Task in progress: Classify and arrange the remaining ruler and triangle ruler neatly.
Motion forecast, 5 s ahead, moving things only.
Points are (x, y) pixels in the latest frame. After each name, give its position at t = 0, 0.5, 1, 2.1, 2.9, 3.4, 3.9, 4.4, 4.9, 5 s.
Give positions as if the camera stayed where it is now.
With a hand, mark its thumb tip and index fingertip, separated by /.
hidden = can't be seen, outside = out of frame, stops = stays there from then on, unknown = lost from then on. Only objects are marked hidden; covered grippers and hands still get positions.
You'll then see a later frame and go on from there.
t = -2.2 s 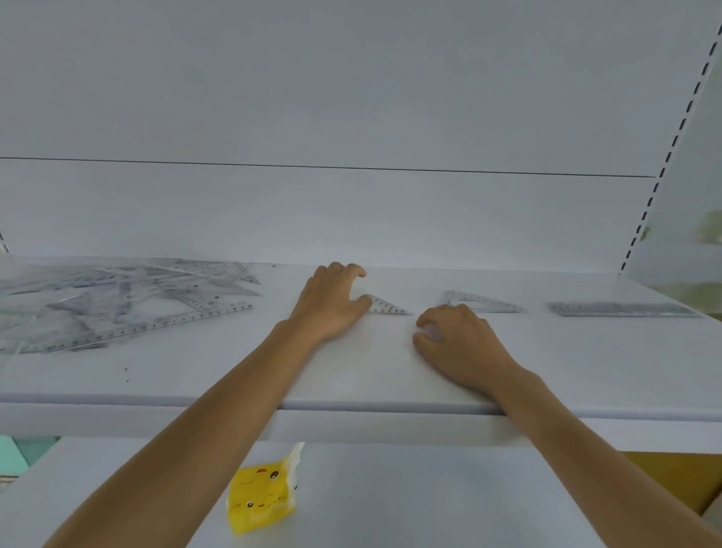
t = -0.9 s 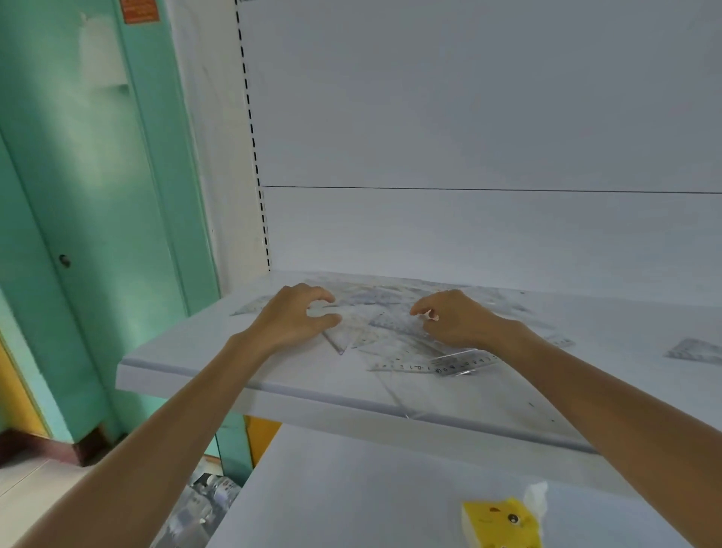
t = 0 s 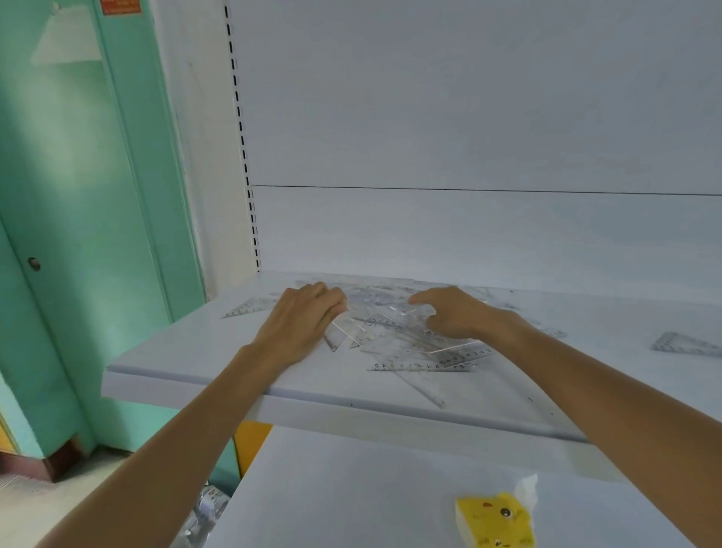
clear straight ruler: (408, 315) (415, 313) (383, 250) outside outside outside outside outside hidden hidden
clear straight ruler: (341, 316) (337, 306) (341, 284) outside outside outside outside outside outside outside
left hand: (341, 300)/(341, 305) (333, 307)/(336, 264) (328, 290)/(335, 257) outside outside outside outside outside outside outside
right hand: (432, 317)/(405, 298) (441, 311)/(414, 301) (404, 249)/(386, 237) outside outside outside outside outside outside outside

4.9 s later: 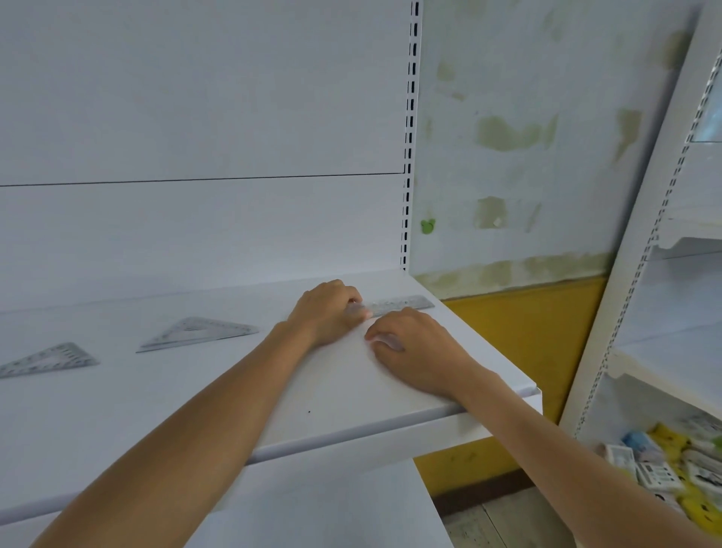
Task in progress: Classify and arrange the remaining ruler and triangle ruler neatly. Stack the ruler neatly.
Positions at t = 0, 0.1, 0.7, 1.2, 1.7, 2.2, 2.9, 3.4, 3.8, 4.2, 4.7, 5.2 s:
left hand: (368, 308)/(359, 310) (368, 308)/(360, 309) (372, 307)/(366, 292) (168, 295)/(170, 298) outside unknown
right hand: (376, 336)/(363, 332) (376, 335)/(363, 333) (374, 334)/(362, 331) (227, 282)/(221, 279) outside outside outside outside outside outside outside outside

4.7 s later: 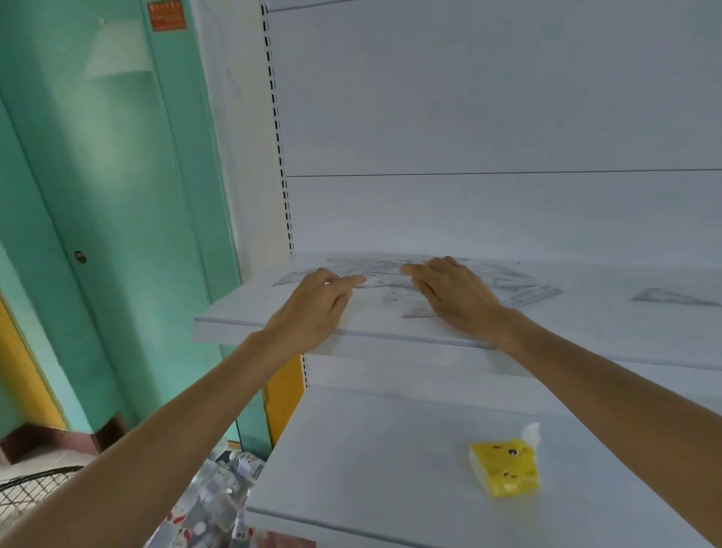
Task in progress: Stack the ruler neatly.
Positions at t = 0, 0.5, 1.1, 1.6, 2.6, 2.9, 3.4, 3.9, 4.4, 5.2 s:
clear narrow triangle ruler: (404, 272) (610, 271) outside outside stops
clear triangle ruler: (363, 286) (507, 289) (669, 289) (668, 283) (667, 292) (669, 293) (672, 294) (663, 293) stops
left hand: (344, 287)/(364, 269) (507, 290)/(504, 291) (671, 290)/(665, 284) (670, 288)/(667, 278) (675, 296)/(658, 280) (672, 296)/(645, 279) (665, 293)/(652, 285) (659, 287)/(639, 274) (481, 276)/(485, 271) (313, 274)/(311, 270)
right hand: (417, 276)/(403, 267) (604, 288)/(597, 270) outside outside outside outside outside outside (545, 264)/(533, 260) (408, 280)/(410, 268)

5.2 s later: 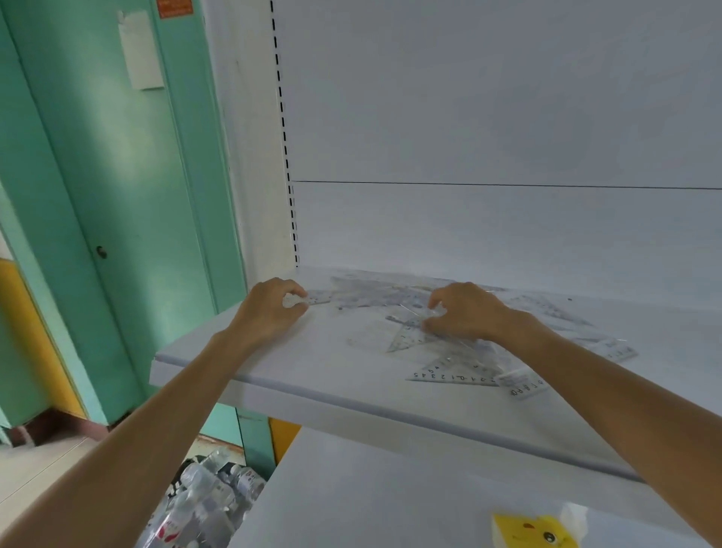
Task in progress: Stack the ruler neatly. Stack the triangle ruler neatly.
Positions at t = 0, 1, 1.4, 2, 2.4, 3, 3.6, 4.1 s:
clear triangle ruler with black numbers: (296, 299) (297, 318) (312, 382) (426, 322) outside outside outside outside
clear straight ruler: hidden (415, 308) (384, 297) (469, 298) outside outside outside outside
left hand: (304, 303)/(304, 297) (315, 318)/(289, 337) (314, 384)/(315, 362) (400, 318)/(454, 287) (707, 373)/(708, 309) outside outside outside
right hand: (421, 319)/(425, 302) (433, 306)/(430, 315) (402, 288)/(395, 287) (496, 300)/(485, 285) outside outside outside outside

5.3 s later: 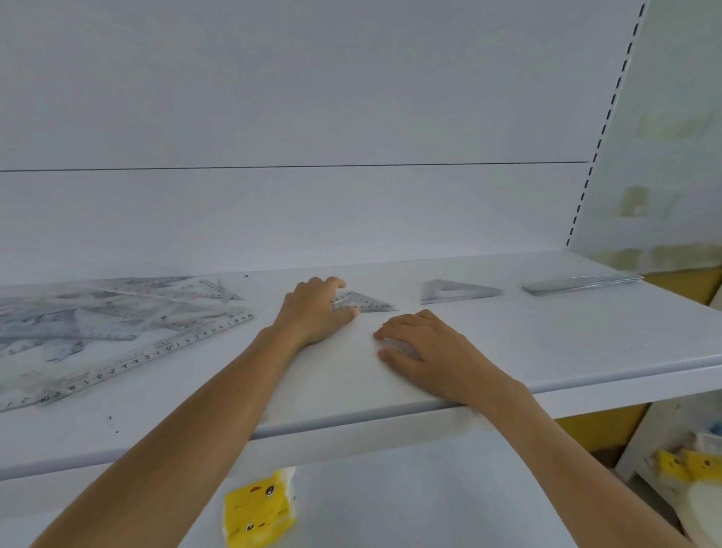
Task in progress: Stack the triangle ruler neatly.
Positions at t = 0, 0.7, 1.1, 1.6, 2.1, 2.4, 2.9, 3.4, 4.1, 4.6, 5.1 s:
clear straight ruler: hidden hidden hidden hidden hidden (9, 278) outside outside (159, 318) (464, 279) (638, 264)
clear straight ruler with dark markings: hidden hidden hidden hidden (50, 340) (56, 336) (43, 335) (49, 345) (167, 303) (391, 298) (544, 275)
left hand: (355, 307)/(345, 281) (345, 304)/(346, 285) (297, 287)/(304, 275) outside outside/(14, 323) (60, 336)/(61, 315) (49, 332)/(58, 327) (54, 321)/(40, 342) (158, 308)/(184, 289) (378, 312)/(380, 286) (499, 297)/(492, 274)
right hand: (378, 345)/(368, 329) (378, 345)/(370, 330) (340, 280)/(326, 273) (135, 282)/(123, 276) (135, 289)/(136, 280) (125, 289)/(141, 273) (128, 265)/(138, 277) (178, 249)/(177, 255) (295, 292)/(300, 291) (492, 287)/(491, 268) (595, 271)/(583, 254)

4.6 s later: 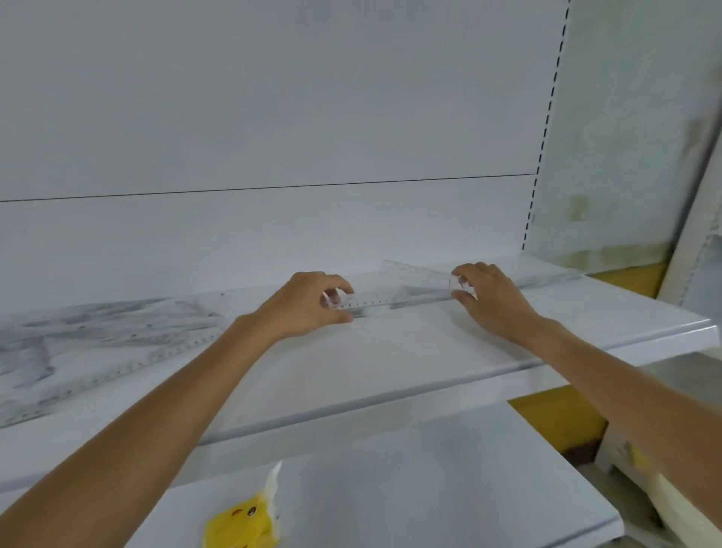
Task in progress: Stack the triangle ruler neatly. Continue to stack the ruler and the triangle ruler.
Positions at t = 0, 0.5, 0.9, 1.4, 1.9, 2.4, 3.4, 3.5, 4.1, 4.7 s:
clear straight ruler: (423, 276) (573, 257) (599, 264) (607, 266) outside outside hidden hidden hidden hidden
clear straight ruler with dark markings: (363, 301) (498, 272) (501, 264) (519, 265) (561, 254) (584, 262) (579, 274) (579, 274) hidden hidden
left hand: (354, 316)/(354, 293) (463, 296)/(456, 276) (466, 289)/(451, 274) (479, 287)/(461, 274) (519, 269)/(505, 259) (548, 275)/(531, 265) (334, 317)/(328, 315) (256, 346)/(253, 343) outside outside
right hand: (456, 287)/(454, 271) (547, 268)/(536, 254) (549, 276)/(534, 268) (551, 277)/(531, 267) (574, 295)/(555, 289) (575, 294)/(557, 289) (408, 276)/(396, 265) (347, 295)/(335, 282) (121, 373)/(119, 353) (40, 350)/(42, 338)

